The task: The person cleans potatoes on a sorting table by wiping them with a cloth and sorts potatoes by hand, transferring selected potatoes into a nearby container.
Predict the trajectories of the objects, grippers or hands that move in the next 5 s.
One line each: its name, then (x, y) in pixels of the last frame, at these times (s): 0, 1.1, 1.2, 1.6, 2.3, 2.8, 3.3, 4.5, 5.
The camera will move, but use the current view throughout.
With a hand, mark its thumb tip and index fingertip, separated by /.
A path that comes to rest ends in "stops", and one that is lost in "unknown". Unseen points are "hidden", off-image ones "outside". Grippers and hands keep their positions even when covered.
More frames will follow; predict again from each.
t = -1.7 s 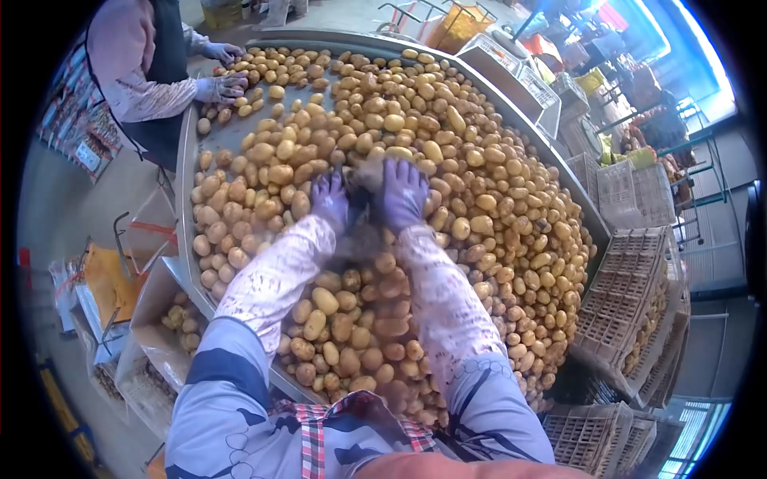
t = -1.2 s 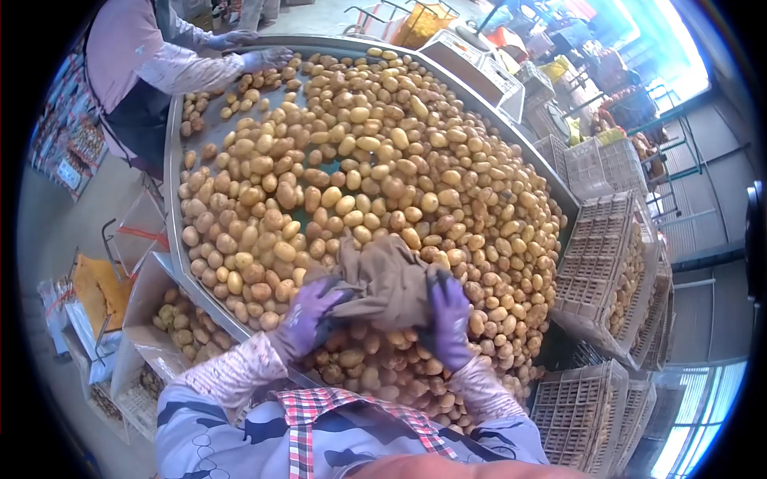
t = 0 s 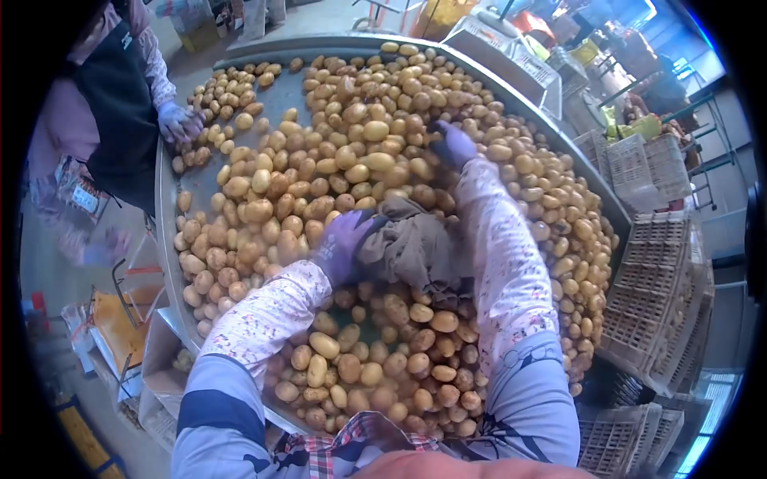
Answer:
brown cloth: (410, 247) (399, 323) (403, 310) (362, 417) (387, 413) (378, 367) (350, 285) (377, 449) (254, 408)
oblong yellow potato: hidden hidden hidden (417, 404) (291, 461) (302, 395) (280, 376) hidden hidden
left hand: (380, 258)/(380, 218) (369, 324)/(379, 294) (366, 322)/(376, 290) (340, 439)/(362, 414) (290, 473)/(290, 440) (332, 410)/(308, 378) (246, 356)/(277, 359) (268, 450)/(225, 433) (176, 355)/(151, 328)
right hand: (432, 141)/(431, 130) (429, 314)/(428, 290) (432, 311)/(434, 287) (403, 413)/(419, 392) (451, 400)/(445, 400) (399, 385)/(385, 370) (368, 320)/(385, 287) (390, 469)/(388, 439) (331, 415)/(328, 411)

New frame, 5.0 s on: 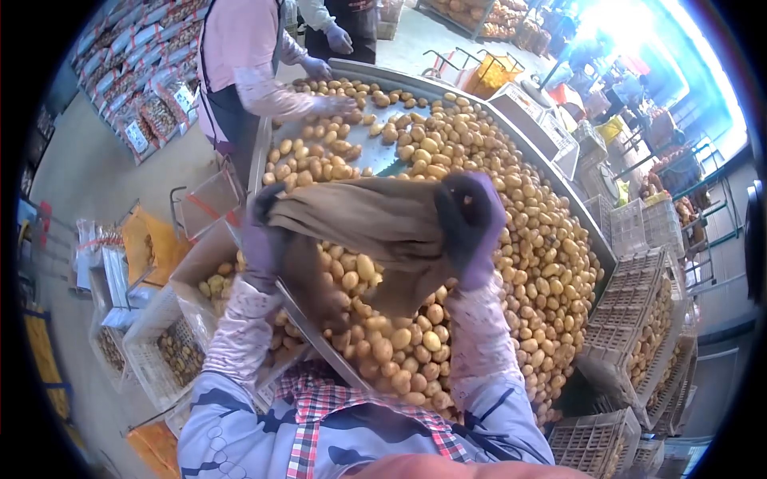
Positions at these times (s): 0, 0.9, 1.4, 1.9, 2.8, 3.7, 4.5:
brown cloth: (366, 228) (373, 226) (359, 263) (365, 186) (408, 179) (410, 175) (407, 251)
left hand: (293, 208)/(284, 184) (358, 220)/(367, 209) (321, 286)/(325, 261) (344, 204)/(345, 178) (356, 140)/(346, 126) (364, 146)/(376, 136) (310, 204)/(314, 187)
right hand: (442, 189)/(448, 175) (391, 225)/(401, 209) (385, 284)/(389, 255) (388, 195)/(388, 190) (430, 163)/(444, 152) (430, 162)/(443, 153) (410, 300)/(423, 281)

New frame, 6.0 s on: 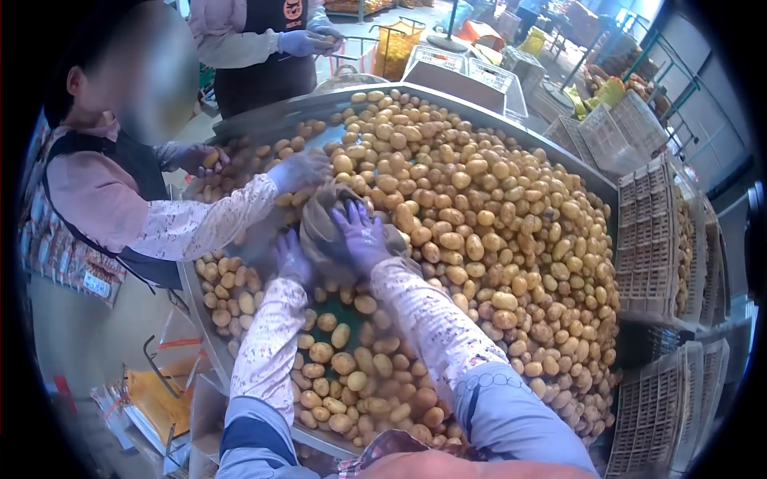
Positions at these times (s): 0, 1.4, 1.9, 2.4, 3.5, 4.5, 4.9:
brown cloth: (330, 228) (406, 266) (417, 283) (420, 390) (421, 357) (477, 171) (453, 231)
left hand: (316, 257)/(294, 229) (383, 237)/(374, 221) (390, 305)/(381, 287) (357, 385)/(345, 371) (387, 380)/(378, 361) (465, 180)/(467, 175) (414, 262)/(412, 235)
right hand: (333, 243)/(336, 212) (423, 218)/(428, 208) (434, 257)/(433, 245) (479, 376)/(494, 356) (433, 358)/(432, 337) (488, 164)/(498, 156) (435, 248)/(442, 226)

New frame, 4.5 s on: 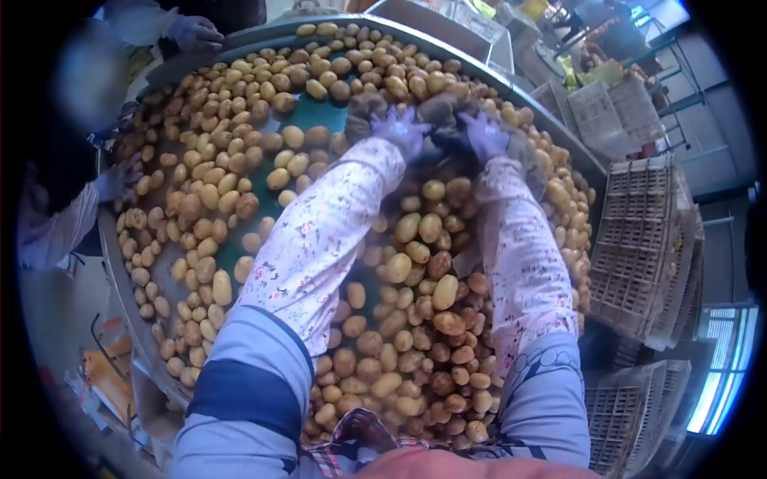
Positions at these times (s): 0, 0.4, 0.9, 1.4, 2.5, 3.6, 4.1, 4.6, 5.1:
brown cloth: (441, 126) (396, 204) (362, 309) (334, 229) (390, 111) (317, 215) (322, 203) (324, 377) (314, 211)
left hand: (422, 136)/(427, 129) (341, 242)/(341, 205) (307, 387)/(303, 352) (302, 249)/(273, 206) (377, 185)/(373, 154) (301, 248)/(274, 188) (289, 233)/(281, 184) (290, 418)/(261, 379) (289, 255)/(277, 199)
right hand: (456, 119)/(471, 110) (370, 224)/(382, 195) (360, 370)/(364, 330) (373, 240)/(380, 200) (397, 138)/(399, 126) (320, 248)/(332, 189) (343, 226)/(346, 184) (397, 404)/(395, 371) (331, 212)/(339, 161)

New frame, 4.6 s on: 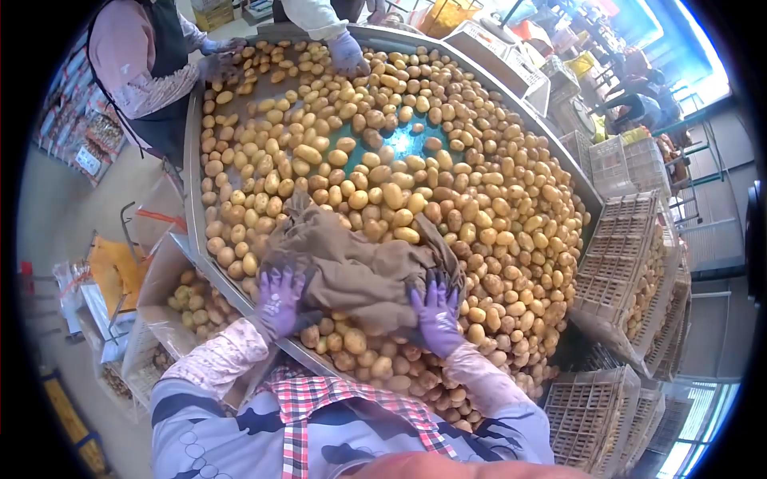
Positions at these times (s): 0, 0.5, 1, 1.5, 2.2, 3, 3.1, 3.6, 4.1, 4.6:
brown cloth: (360, 269) (386, 155) (374, 217) (367, 258) (373, 257) (371, 260) (371, 260) (368, 255) stops
long yellow potato: hidden hidden hidden hidden hidden (324, 160) (310, 179) (205, 317) (191, 326) (226, 309)
oval yellow potato: hidden hidden hidden hidden hidden (334, 192) (325, 211) (224, 338) hidden hidden
left hand: (315, 303)/(306, 260) (361, 177)/(365, 139) (334, 254)/(349, 229) (314, 139)/(312, 128) (380, 139)/(378, 121) (321, 160)/(340, 140) (319, 188)/(333, 164) (198, 320)/(218, 306) (203, 337)/(190, 307) (239, 316)/(216, 294)
right hand: (407, 318)/(417, 277) (397, 161)/(410, 131) (404, 233)/(407, 214) (411, 278)/(418, 254) stops

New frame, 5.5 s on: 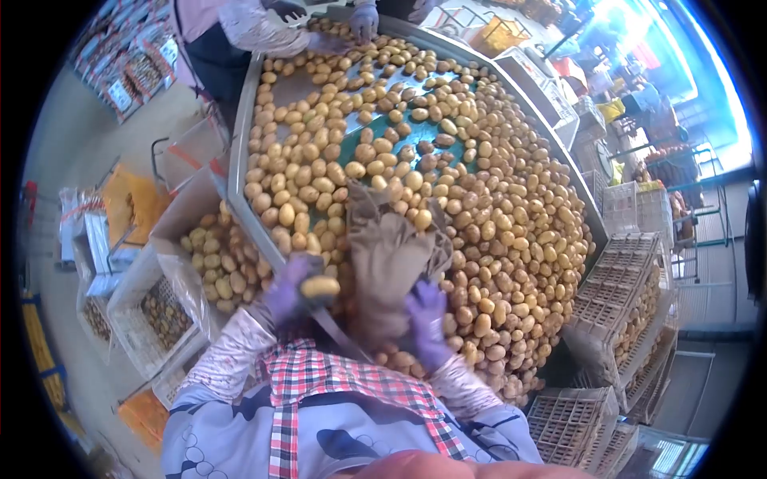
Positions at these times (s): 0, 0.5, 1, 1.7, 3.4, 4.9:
brown cloth: (389, 263) (373, 164) (396, 172) (500, 210) (474, 177) (403, 210)
long yellow potato: (319, 287) (345, 162) (347, 186) (295, 205) (321, 114) (307, 130)
left hand: (327, 296)/(323, 269) (337, 166)/(337, 151) (353, 193)/(350, 172) (308, 218)/(298, 199) (324, 116)/(312, 104) (317, 138)/(313, 121)
right hand: (397, 317)/(403, 297) (390, 176)/(392, 154) (418, 226)/(418, 208) (516, 202)/(536, 204) (474, 158)/(489, 155) (379, 270)/(391, 246)

